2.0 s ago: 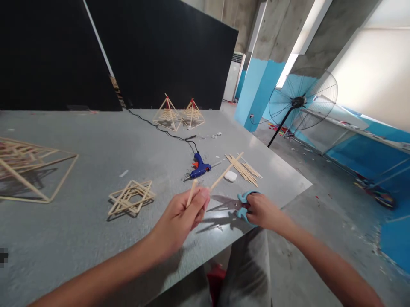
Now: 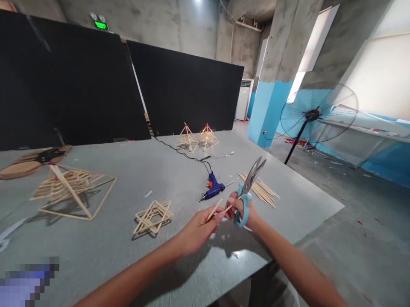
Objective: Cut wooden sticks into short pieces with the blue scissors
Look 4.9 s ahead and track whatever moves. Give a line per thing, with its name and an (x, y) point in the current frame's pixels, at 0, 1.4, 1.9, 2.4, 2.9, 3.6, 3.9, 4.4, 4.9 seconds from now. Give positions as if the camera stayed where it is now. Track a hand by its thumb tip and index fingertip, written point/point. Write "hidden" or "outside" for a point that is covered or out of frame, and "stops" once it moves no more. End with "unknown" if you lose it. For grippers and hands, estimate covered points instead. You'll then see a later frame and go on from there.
blue-handled scissors: (247, 189) (268, 180) (257, 169) (262, 210) (275, 221) (376, 259) (367, 253) (215, 179) (214, 182)
thin wooden stick: (225, 210) hidden hidden hidden hidden hidden (260, 175) (203, 207) (196, 205)
short wooden stick: (214, 211) (221, 216) (215, 210) (228, 240) (246, 251) (226, 233) (217, 225) (200, 210) (193, 209)
left hand: (229, 211)/(228, 221) (233, 218)/(231, 233) (231, 213)/(227, 222) (240, 245)/(239, 249) (230, 249)/(238, 247) (265, 187)/(263, 183) (260, 179)/(257, 178) (218, 215)/(213, 214) (207, 207)/(200, 220)
right hand: (228, 197)/(234, 208) (264, 187)/(267, 185) (246, 177)/(253, 181) (259, 219)/(273, 221) (265, 229)/(279, 238) (349, 252)/(349, 265) (342, 247)/(341, 259) (199, 193)/(204, 197) (198, 197)/(197, 191)

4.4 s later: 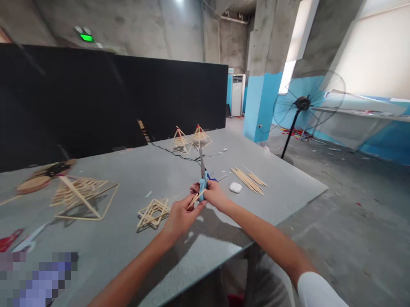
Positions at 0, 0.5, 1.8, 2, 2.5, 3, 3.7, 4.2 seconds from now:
blue-handled scissors: (203, 175) (204, 178) (220, 197) (218, 197) (220, 199) (220, 199) (219, 209) (219, 210)
thin wooden stick: (194, 200) (188, 199) (184, 198) (192, 202) (186, 201) (189, 207) (181, 216) (182, 219)
short wooden stick: (192, 202) (186, 202) (183, 201) (190, 204) (186, 198) (180, 206) (171, 238) (173, 243)
left hand: (207, 204)/(204, 205) (197, 199)/(193, 211) (187, 201)/(187, 208) (192, 204)/(195, 212) (185, 201)/(184, 208) (189, 205)/(182, 215) (185, 216)/(164, 236) (186, 219)/(166, 238)
right hand: (189, 188)/(195, 191) (190, 192)/(190, 188) (215, 204)/(223, 203) (215, 203)/(223, 202) (216, 205)/(225, 204) (217, 207)/(227, 204) (222, 212)/(228, 210) (222, 212)/(228, 208)

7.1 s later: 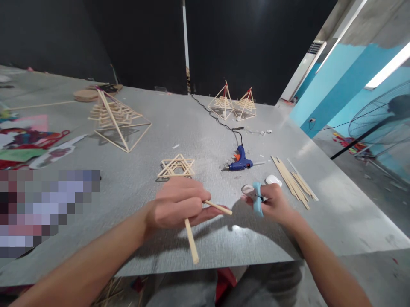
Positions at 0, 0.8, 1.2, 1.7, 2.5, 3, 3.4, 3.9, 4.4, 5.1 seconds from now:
blue-handled scissors: (254, 196) (250, 201) (254, 195) (251, 202) (250, 201) (252, 201) (251, 201) (251, 199) (251, 197) (261, 180)
thin wooden stick: (217, 206) (216, 203) (217, 206) (218, 200) (218, 202) (218, 202) (217, 203) (217, 201) (217, 201) (234, 203)
short wooden stick: (191, 239) (194, 231) (195, 234) (195, 234) (196, 236) (195, 234) (196, 233) (198, 236) (197, 231) (231, 208)
left hand: (221, 206)/(189, 217) (221, 205)/(192, 219) (224, 210)/(193, 222) (220, 202)/(194, 219) (222, 204)/(196, 221) (219, 203)/(198, 220) (217, 203)/(199, 220) (220, 204)/(196, 220) (220, 203)/(198, 217) (242, 195)/(236, 214)
right hand: (248, 200)/(258, 207) (253, 206)/(259, 209) (247, 199)/(257, 207) (247, 203)/(256, 209) (251, 205)/(259, 210) (246, 204)/(255, 209) (247, 204)/(255, 209) (255, 203)/(260, 207) (247, 200)/(258, 208) (236, 199)/(240, 207)

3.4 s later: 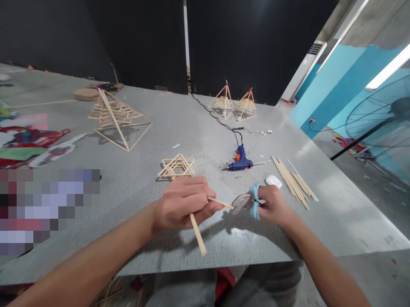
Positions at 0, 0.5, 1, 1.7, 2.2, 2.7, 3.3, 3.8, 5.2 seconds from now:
blue-handled scissors: (250, 201) (251, 199) (251, 196) (261, 180) (259, 182) (257, 181) (255, 179) (258, 179) (258, 179)
thin wooden stick: (218, 202) (217, 200) (218, 201) (234, 203) (239, 227) (232, 221) stops
short wooden stick: (197, 233) (198, 236) (198, 230) (231, 208) (234, 224) (231, 225) stops
left hand: (218, 203)/(200, 219) (220, 204)/(196, 219) (221, 202)/(198, 216) (242, 195)/(236, 213) (250, 209)/(254, 221) (245, 204)/(250, 223) (250, 208)/(252, 221) (251, 210)/(252, 218) (251, 208)/(250, 219)
right hand: (247, 204)/(254, 209) (255, 203)/(260, 207) (247, 199)/(258, 208) (236, 199)/(240, 207) (240, 194)/(241, 199) unknown

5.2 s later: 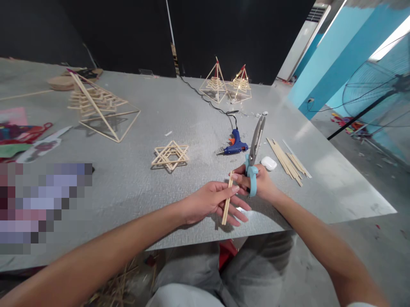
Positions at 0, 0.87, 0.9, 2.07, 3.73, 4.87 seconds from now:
blue-handled scissors: (252, 159) (257, 183) (258, 183) (255, 176) (260, 150) (250, 150)
thin wooden stick: (228, 200) (231, 194) (231, 194) (229, 188) (189, 124) hidden
short wooden stick: (225, 204) (229, 196) (229, 196) (228, 192) hidden (303, 136)
left hand: (244, 187)/(245, 197) (240, 206)/(223, 211) (240, 206)/(223, 211) (234, 193)/(228, 201) (188, 134)/(182, 135) unknown
right hand: (231, 175)/(231, 179) (231, 197)/(231, 193) (231, 197)/(231, 193) (228, 191)/(229, 185) (245, 151)/(241, 161) (237, 154)/(241, 162)

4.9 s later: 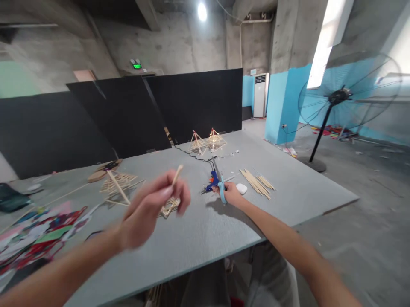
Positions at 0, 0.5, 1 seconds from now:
blue-handled scissors: (220, 182) (222, 188) (256, 163)
short wooden stick: (176, 177) (155, 163) (136, 151)
right hand: (209, 188)/(217, 194) (212, 190)/(219, 196) (250, 165)/(254, 164)

